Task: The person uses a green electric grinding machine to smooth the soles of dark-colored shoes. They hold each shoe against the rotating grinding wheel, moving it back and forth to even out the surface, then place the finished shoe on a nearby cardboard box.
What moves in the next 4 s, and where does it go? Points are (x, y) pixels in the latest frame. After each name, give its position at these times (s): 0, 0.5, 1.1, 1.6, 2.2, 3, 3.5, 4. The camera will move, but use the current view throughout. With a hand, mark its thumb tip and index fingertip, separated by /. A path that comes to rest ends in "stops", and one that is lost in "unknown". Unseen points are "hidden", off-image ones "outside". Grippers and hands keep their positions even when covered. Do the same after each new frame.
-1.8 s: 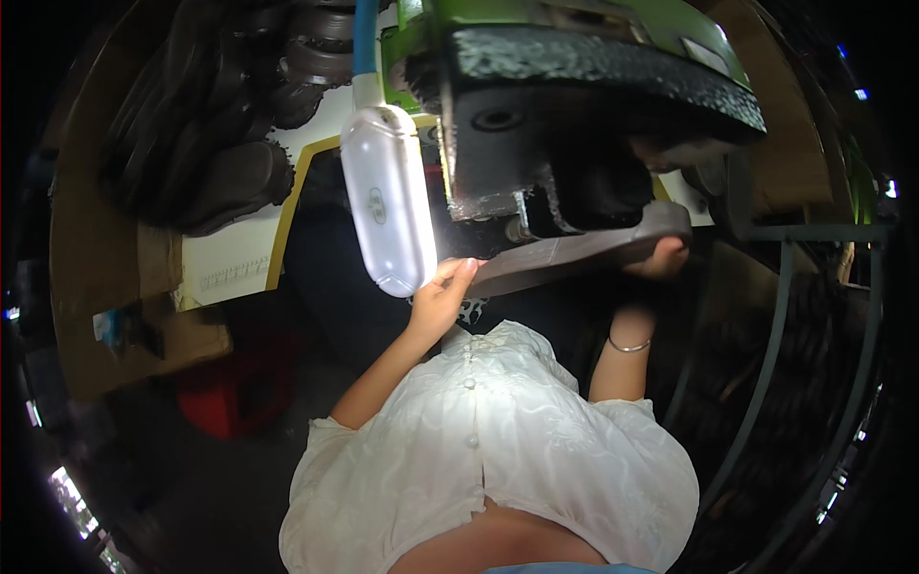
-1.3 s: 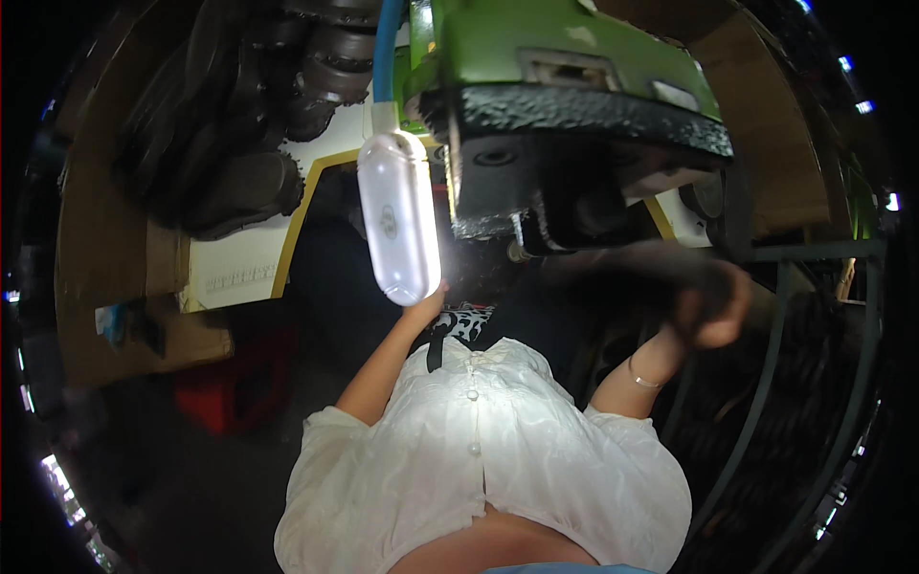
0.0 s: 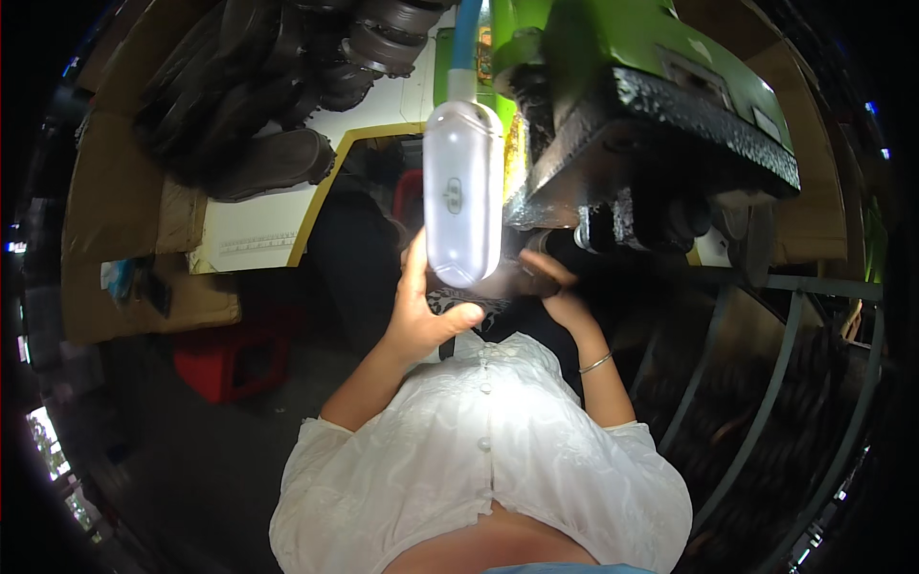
dark brown shoe sole: (495, 276) (533, 274) (596, 273) (538, 261) (438, 286) (523, 276) (487, 267) (537, 272)
left hand: (480, 311)/(447, 222) (555, 265)/(545, 241) (513, 272)/(510, 243) (431, 269)/(433, 243) (327, 308)/(332, 276) (492, 262)/(477, 236) (456, 268)/(437, 258) (551, 245)/(547, 235)
right hand: (532, 282)/(528, 262) (484, 328)/(479, 300) (714, 271)/(722, 239) (688, 242)/(674, 209) (556, 258)/(545, 212) (612, 260)/(602, 218) (544, 256)/(540, 231) (561, 254)/(551, 218)

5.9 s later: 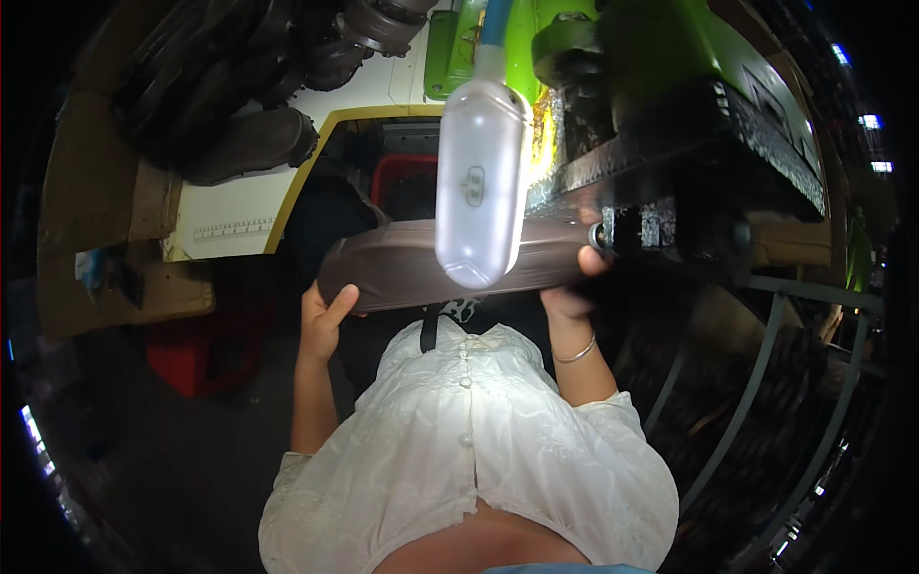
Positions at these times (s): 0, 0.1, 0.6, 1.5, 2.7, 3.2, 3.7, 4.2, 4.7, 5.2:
dark brown shoe sole: (457, 263) (444, 263) (510, 263) (543, 264) (550, 259) (651, 210) (730, 217) (730, 227) stops
dark brown shoe sole: (250, 145) (250, 145) (250, 145) (250, 145) (250, 145) (250, 145) (250, 145) (375, 200) (508, 270) (510, 272)
left hand: (355, 286)/(360, 276) (338, 288)/(342, 274) (478, 296)/(477, 264) (474, 293)/(467, 257) (498, 278)/(487, 254) (555, 301)/(552, 253) (344, 154)/(309, 126) (429, 264)/(392, 215) (521, 281)/(508, 247) (526, 260)/(517, 235)
right hand: (577, 253)/(586, 211) (550, 257)/(555, 220) (528, 255)/(532, 212) (555, 254)/(578, 229) (531, 229)/(537, 215) (577, 253)/(627, 223) (709, 198)/(741, 198) (468, 279)/(505, 210) (482, 314)/(476, 292) (475, 323)/(476, 304)

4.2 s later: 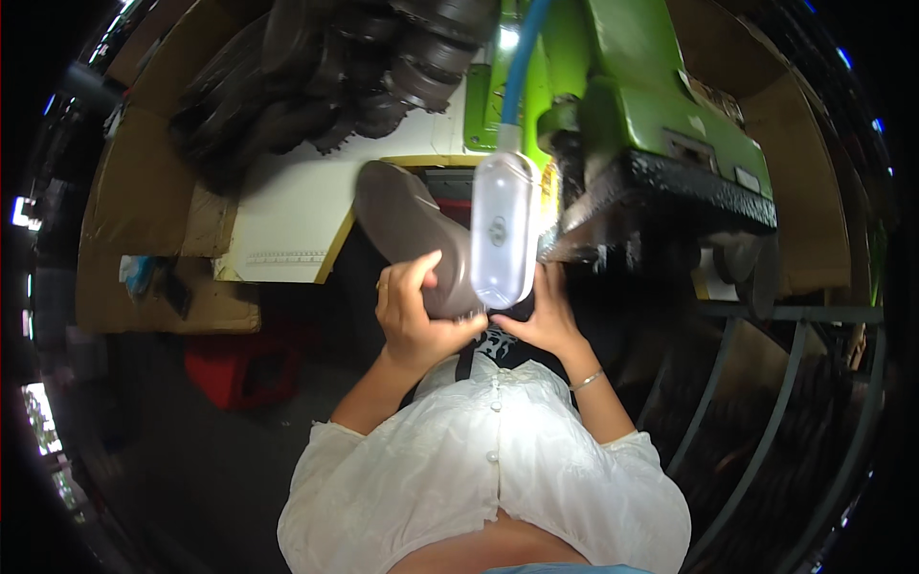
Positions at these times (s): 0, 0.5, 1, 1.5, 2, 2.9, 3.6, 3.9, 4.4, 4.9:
dark brown shoe sole: (419, 241) (538, 309) (541, 311) (598, 306) (542, 296) (498, 311) (594, 319) (604, 295) (570, 296) (474, 300)
left hand: (466, 300)/(434, 255) (548, 317)/(537, 286) (552, 298)/(545, 275) (522, 305)/(524, 286) (448, 305)/(451, 285) (478, 357)/(469, 330) (527, 300)/(518, 274) (520, 303)/(506, 272) (474, 311)/(464, 283) (376, 305)/(362, 275)
right hand: (502, 317)/(536, 253) (514, 350)/(510, 330) (508, 360)/(509, 342) (707, 323)/(710, 292) (653, 309)/(655, 275) (523, 289)/(538, 246) (650, 339)/(645, 313) (715, 270)/(707, 245) (692, 264)/(680, 219) (592, 294)/(585, 246)

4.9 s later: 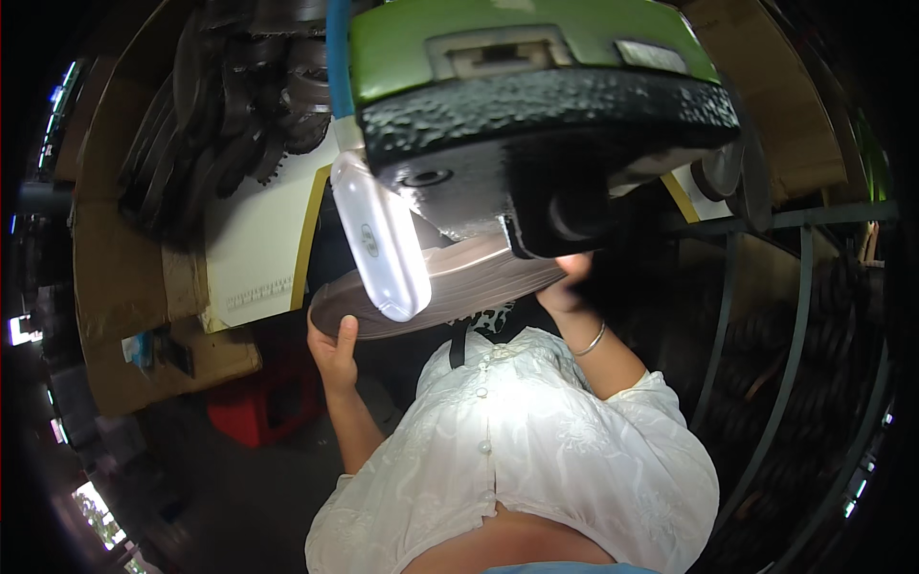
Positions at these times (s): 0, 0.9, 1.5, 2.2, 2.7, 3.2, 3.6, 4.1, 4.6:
dark brown shoe sole: (442, 287) (490, 272) (553, 190) (721, 192) (730, 134) (720, 107) (743, 151) stops
dark brown shoe sole: hidden hidden outside outside outside outside outside (352, 310) (538, 264)
left hand: (350, 317)/(330, 291) (508, 300)/(501, 282) (533, 274)/(527, 234) (510, 273)/(507, 244) (469, 280)/(469, 266) (398, 220)/(385, 203) outside (324, 355)/(276, 286) (540, 265)/(522, 233)
right hand: (561, 252)/(543, 200) (459, 252)/(496, 179) (608, 246)/(613, 229) (794, 267)/(799, 258) (729, 187)/(774, 204) (719, 163)/(747, 156) (565, 191)/(576, 170) (498, 311)/(497, 258) (482, 334)/(475, 311)

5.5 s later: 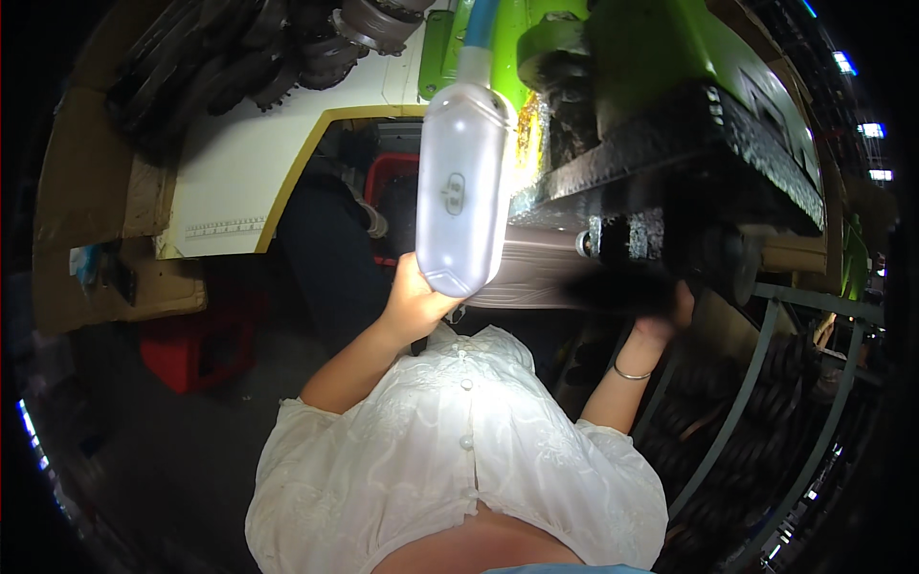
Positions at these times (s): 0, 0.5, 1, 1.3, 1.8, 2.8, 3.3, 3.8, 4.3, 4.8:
dark brown shoe sole: (546, 270) (509, 269) (416, 256) (433, 252) (512, 280) (558, 265) (444, 268) (445, 267) (575, 271) (689, 72)
left hand: (478, 282)/(478, 256) (383, 276)/(382, 239) (293, 276)/(302, 241) (368, 300)/(374, 276) (514, 249)/(509, 231) (440, 274)/(442, 261) (320, 276)/(322, 244) (357, 289)/(365, 271) (492, 330)/(494, 308) (388, 128)/(369, 117)
right hand: (676, 290)/(671, 251) (617, 276)/(610, 238) (531, 268)/(519, 218) (504, 247)/(511, 185) (522, 296)/(514, 246) (691, 254)/(674, 211) (587, 261)/(564, 212) (528, 265)/(532, 200) (600, 225)/(614, 198) (613, 171)/(640, 150)

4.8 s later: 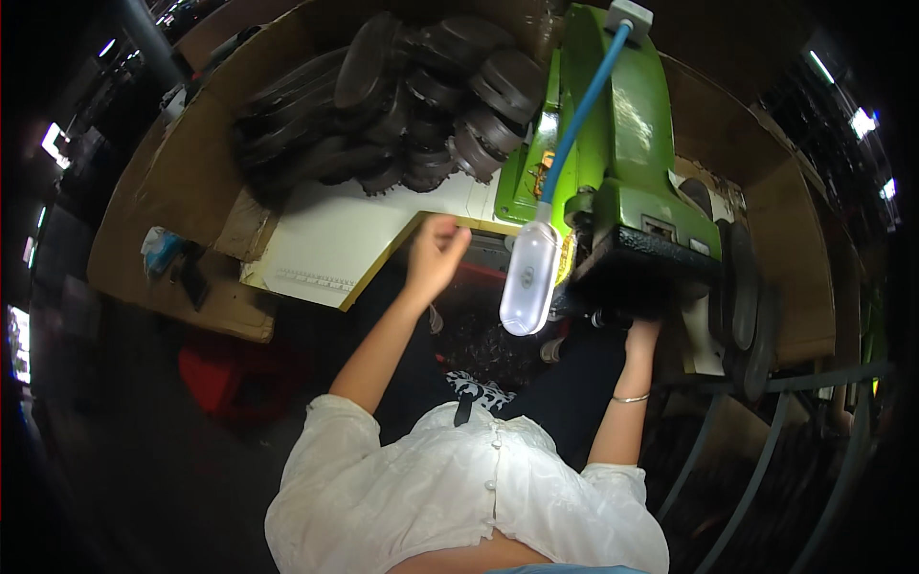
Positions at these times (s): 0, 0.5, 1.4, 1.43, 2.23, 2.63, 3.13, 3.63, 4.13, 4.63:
dark brown shoe sole: (490, 131) (507, 117) (555, 363) (554, 363) (561, 373) (540, 381) (532, 385) (528, 367) (551, 371) (593, 372)
dark brown shoe sole: (474, 156) (476, 127) (484, 204) stops
left hand: (466, 237)/(452, 224) (500, 140)/(467, 106) (572, 358)/(568, 337) (572, 351)/(570, 333) (555, 365)/(550, 336) (567, 384)/(566, 357) (557, 389)/(559, 377) (572, 368)/(551, 335) (541, 350)/(529, 309) (533, 367)/(530, 337)
right hand: (638, 286)/(661, 267) (575, 307)/(580, 295) (485, 403)/(488, 381) (484, 405)/(487, 384) (567, 415)/(569, 405) (498, 380)/(505, 357) (499, 384)/(506, 361) (469, 391)/(473, 367) (513, 413)/(516, 393) (692, 390)/(703, 362)

